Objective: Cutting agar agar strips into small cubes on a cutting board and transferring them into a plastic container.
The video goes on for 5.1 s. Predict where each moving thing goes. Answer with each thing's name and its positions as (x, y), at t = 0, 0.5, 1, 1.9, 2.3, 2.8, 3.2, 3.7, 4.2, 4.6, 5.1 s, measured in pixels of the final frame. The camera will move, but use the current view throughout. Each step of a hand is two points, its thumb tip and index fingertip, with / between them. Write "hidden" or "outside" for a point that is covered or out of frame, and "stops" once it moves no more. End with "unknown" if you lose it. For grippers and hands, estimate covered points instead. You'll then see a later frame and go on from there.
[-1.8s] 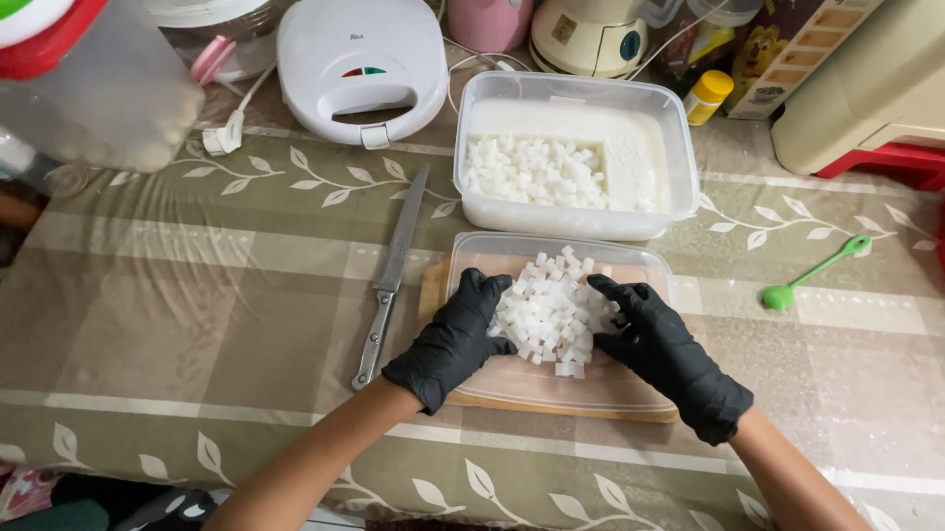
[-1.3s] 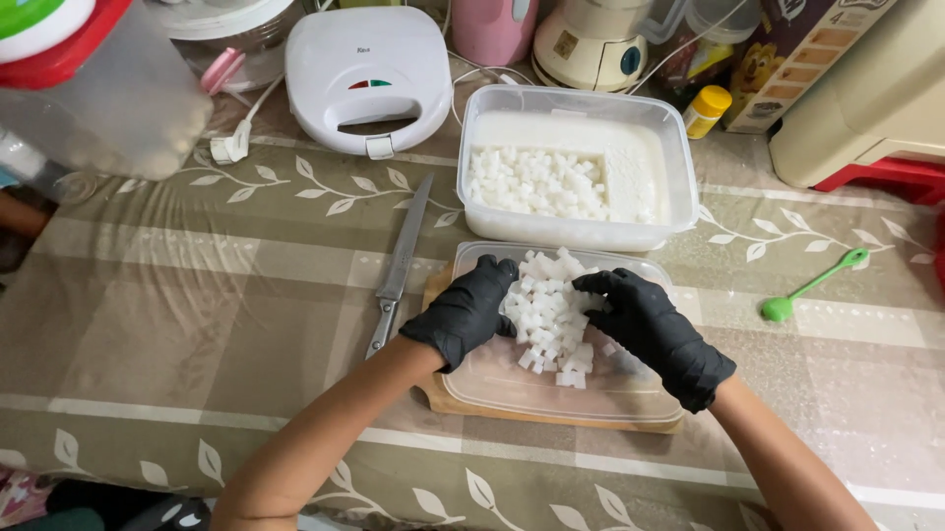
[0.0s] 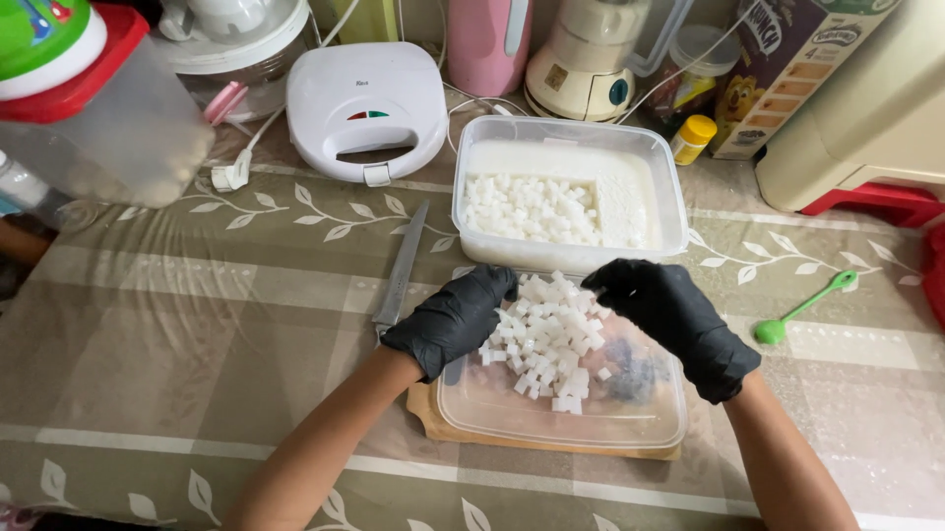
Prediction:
left hand: (505, 315)/(514, 283) (516, 271)/(528, 248) (533, 216)/(540, 168) (532, 341)/(536, 299) (533, 335)/(538, 310) (520, 330)/(527, 312) (529, 295)/(535, 270) (501, 221)/(497, 200) (508, 228)/(509, 211) (515, 293)/(516, 274) (510, 301)/(510, 274)
right hand: (592, 300)/(587, 277) (586, 214)/(586, 173) (600, 200)/(600, 170) (545, 349)/(545, 306) (535, 331)/(540, 304) (559, 327)/(554, 311) (568, 320)/(561, 309) (573, 305)/(560, 297) (574, 243)/(572, 221) (576, 217)/(568, 180) (574, 208)/(560, 180)

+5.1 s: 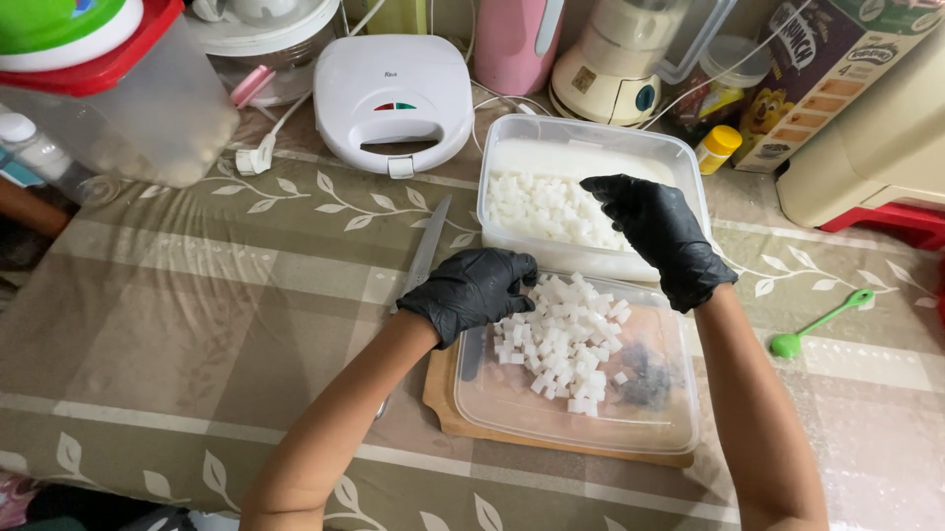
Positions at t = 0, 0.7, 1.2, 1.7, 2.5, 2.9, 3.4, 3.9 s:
left hand: (533, 300)/(534, 273) (541, 322)/(554, 281) (553, 323)/(555, 297) (547, 319)/(553, 295) (534, 238)/(537, 222) (519, 217)/(518, 198) (548, 259)/(554, 246) (552, 286)/(554, 266)
right hand: (602, 212)/(589, 183) (599, 326)/(586, 292) (582, 335)/(581, 305) (591, 318)/(584, 303) (599, 293)/(595, 276) (616, 248)/(620, 224) (628, 242)/(629, 206) (626, 243)/(622, 210)

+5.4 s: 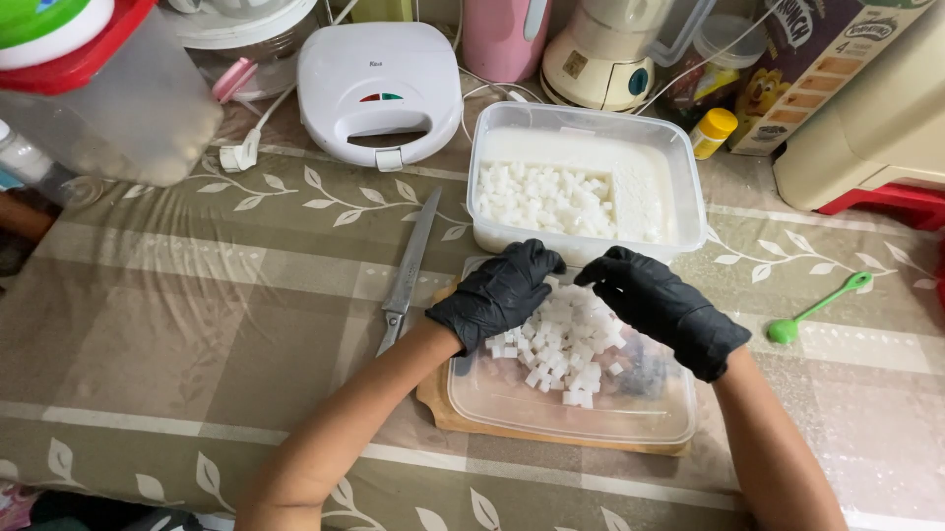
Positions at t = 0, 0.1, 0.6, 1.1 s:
right hand: (591, 285)/(581, 277) (594, 307)/(590, 290) (579, 321)/(578, 301) (592, 314)/(575, 304)

